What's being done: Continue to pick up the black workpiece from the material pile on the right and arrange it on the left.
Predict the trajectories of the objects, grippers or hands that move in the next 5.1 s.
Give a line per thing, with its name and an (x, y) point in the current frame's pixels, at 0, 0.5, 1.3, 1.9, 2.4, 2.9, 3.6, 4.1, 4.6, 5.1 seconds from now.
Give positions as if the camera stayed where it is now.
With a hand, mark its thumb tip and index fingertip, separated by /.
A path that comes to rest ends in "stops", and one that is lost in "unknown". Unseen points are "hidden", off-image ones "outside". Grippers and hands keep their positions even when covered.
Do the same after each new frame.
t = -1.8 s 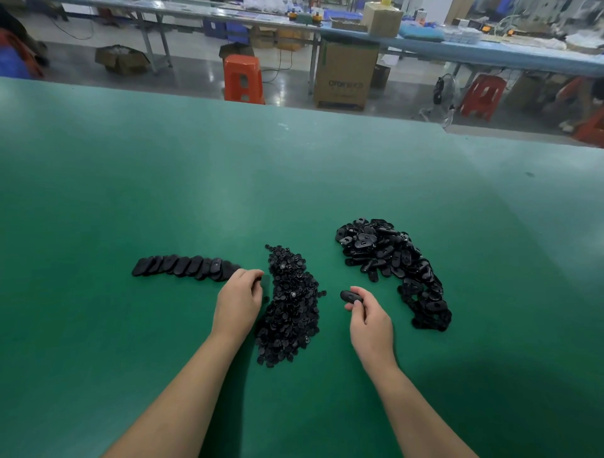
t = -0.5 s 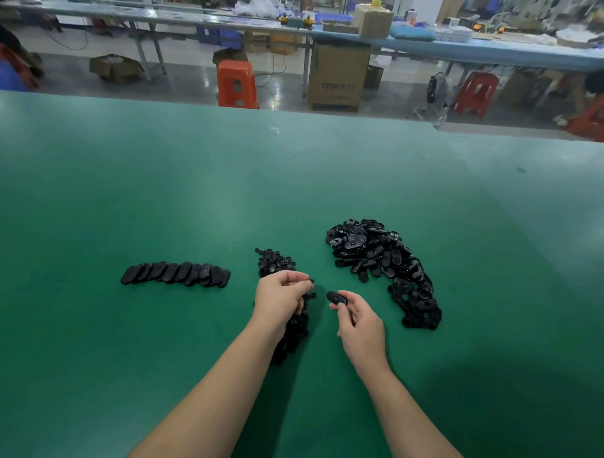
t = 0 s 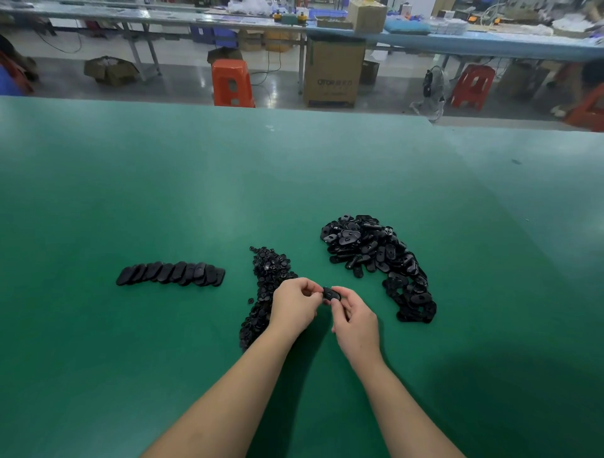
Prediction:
black oval plastic shell: (331, 295) (335, 296) (339, 297) (338, 299) (334, 296) (156, 269) stops
left hand: (317, 295)/(322, 295) (325, 294)/(329, 295) (331, 298)/(331, 298) (329, 299)/(328, 300) (330, 294)/(330, 287) (155, 275)/(149, 275) (202, 271)/(204, 270) (255, 292)/(253, 292) (248, 286)/(247, 292) (247, 287)/(243, 292)
right hand: (334, 302)/(331, 292) (335, 303)/(332, 292) (338, 300)/(331, 297) (337, 302)/(331, 300) (340, 298)/(336, 294) (339, 297)/(332, 301) (337, 298)/(330, 305) (336, 300)/(329, 305) (328, 304)/(322, 303) (387, 293)/(425, 271)

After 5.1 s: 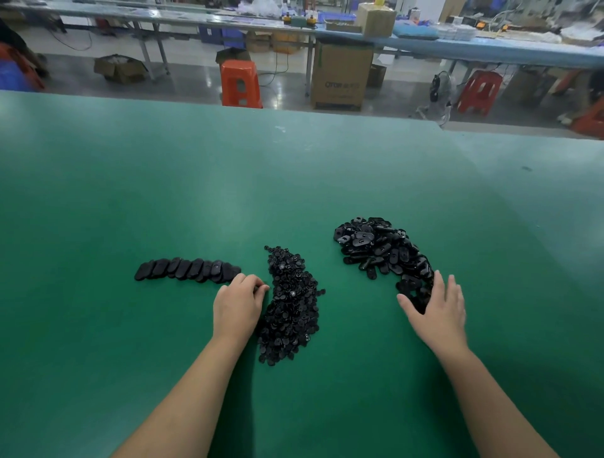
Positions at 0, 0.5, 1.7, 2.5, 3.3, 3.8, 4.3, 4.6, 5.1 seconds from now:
black oval plastic shell: hidden hidden (357, 284) (328, 299) (336, 294) stops
small black plastic button: hidden hidden hidden (267, 272) (331, 293) (324, 293) hidden hidden hidden
left hand: (263, 285)/(259, 290) (263, 285)/(259, 292) (258, 280)/(254, 288) (265, 274)/(269, 273) (328, 296)/(332, 294) (318, 294)/(326, 292) stops
right hand: (401, 295)/(439, 274) (375, 300)/(411, 270) (357, 288)/(356, 282) (333, 296)/(326, 304) (338, 294)/(335, 298) (337, 296)/(338, 287) (341, 295)/(340, 286) (343, 297)/(336, 289) (338, 297)/(335, 288)

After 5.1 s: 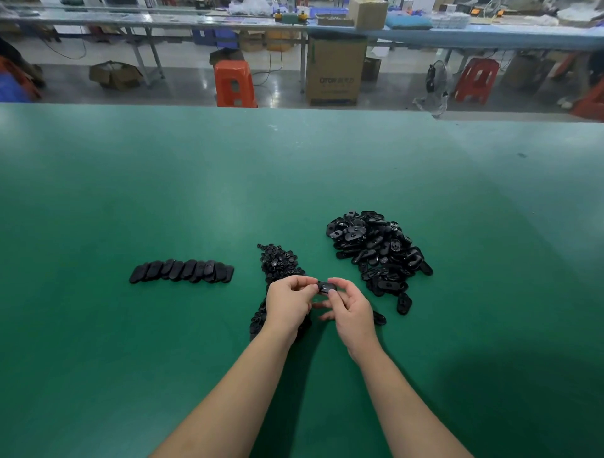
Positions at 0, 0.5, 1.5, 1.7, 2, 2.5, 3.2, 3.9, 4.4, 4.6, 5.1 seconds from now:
black oval plastic shell: (327, 288) (328, 288) (330, 291) (330, 291) (332, 291) (329, 291) (196, 296) stops
left hand: (313, 289)/(317, 286) (315, 288)/(321, 288) (323, 291)/(323, 293) (322, 291)/(323, 293) (325, 291)/(323, 293) (322, 292)/(323, 281) (197, 298)/(185, 301) (254, 277)/(261, 261) (254, 285)/(260, 277) (257, 281)/(261, 277) (252, 279)/(256, 279)
right hand: (330, 292)/(327, 283) (328, 295)/(323, 286) (331, 292)/(324, 293) (331, 294)/(325, 293) (331, 294)/(324, 289) (330, 292)/(325, 288) (325, 294)/(317, 290) (322, 297)/(315, 293) (323, 298)/(315, 295) (318, 301)/(310, 297) (370, 317)/(368, 305)

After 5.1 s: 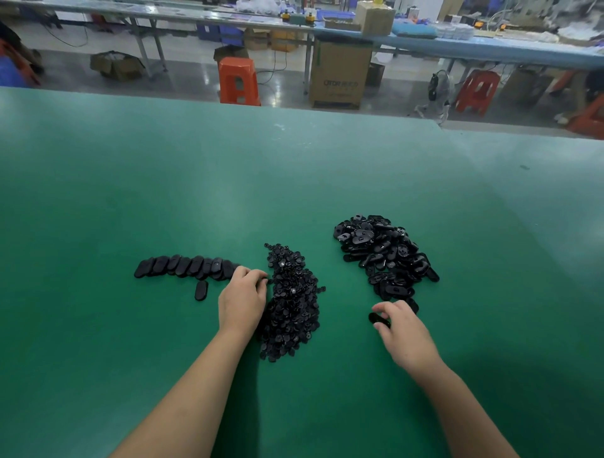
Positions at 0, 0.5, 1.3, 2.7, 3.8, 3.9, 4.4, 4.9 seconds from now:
black oval plastic shell: (379, 320) (353, 292) (351, 292) (342, 289) (342, 291) (346, 291) stops
small black plastic button: hidden hidden (263, 273) (337, 280) hidden hidden hidden hidden
left hand: (260, 278)/(263, 278) (257, 277)/(259, 278) (258, 275)/(261, 271) (332, 281)/(338, 284) (340, 293)/(335, 294) (339, 292)/(337, 295) stops
right hand: (378, 320)/(375, 309) (354, 294)/(349, 292) (348, 291)/(350, 292) (345, 296)/(337, 292) stops

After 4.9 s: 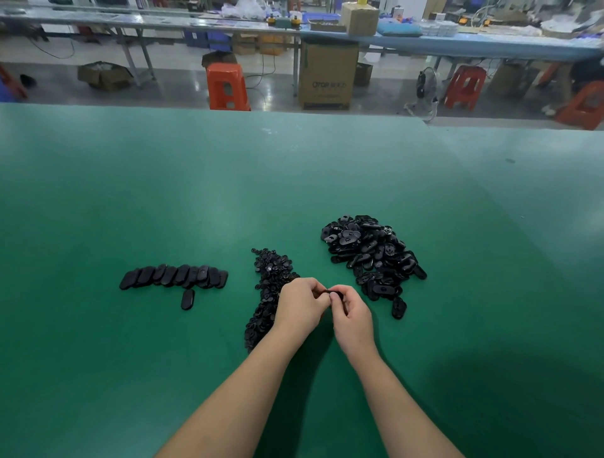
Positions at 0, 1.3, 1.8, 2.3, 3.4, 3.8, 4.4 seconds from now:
black oval plastic shell: (334, 294) (173, 299) stops
black oval plastic shell: hidden hidden hidden hidden hidden (373, 273) (321, 295)
left hand: (325, 293)/(326, 295) (171, 306)/(161, 303) (230, 294)/(235, 284) (253, 289)/(252, 293) (243, 289)/(244, 294) (243, 289)/(244, 294) (243, 291)/(246, 286)
right hand: (332, 295)/(327, 292) (335, 295)/(326, 296) (333, 296)/(324, 298) (332, 297)/(323, 300) (380, 283)/(380, 279) (375, 276)/(374, 274) (324, 298)/(323, 283)

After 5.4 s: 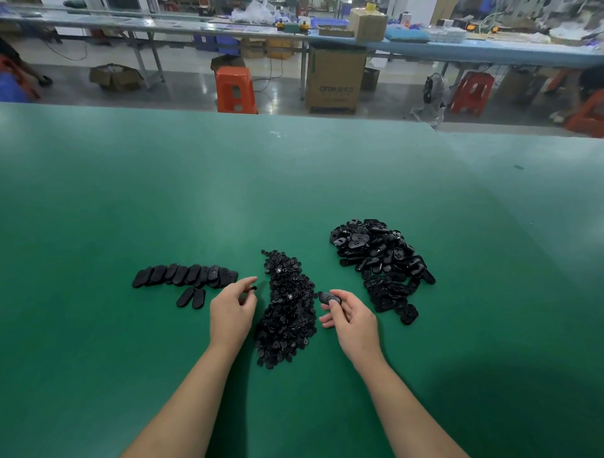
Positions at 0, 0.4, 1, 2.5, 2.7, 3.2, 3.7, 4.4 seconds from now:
small black plastic button: (253, 288) (253, 286) (282, 287) hidden hidden hidden hidden hidden
left hand: (251, 293)/(256, 279) (253, 289)/(257, 284) (278, 289)/(285, 287) (330, 294)/(327, 290) (333, 298)/(329, 296) (331, 297)/(333, 299) (336, 296)/(334, 302) (331, 297)/(331, 289)

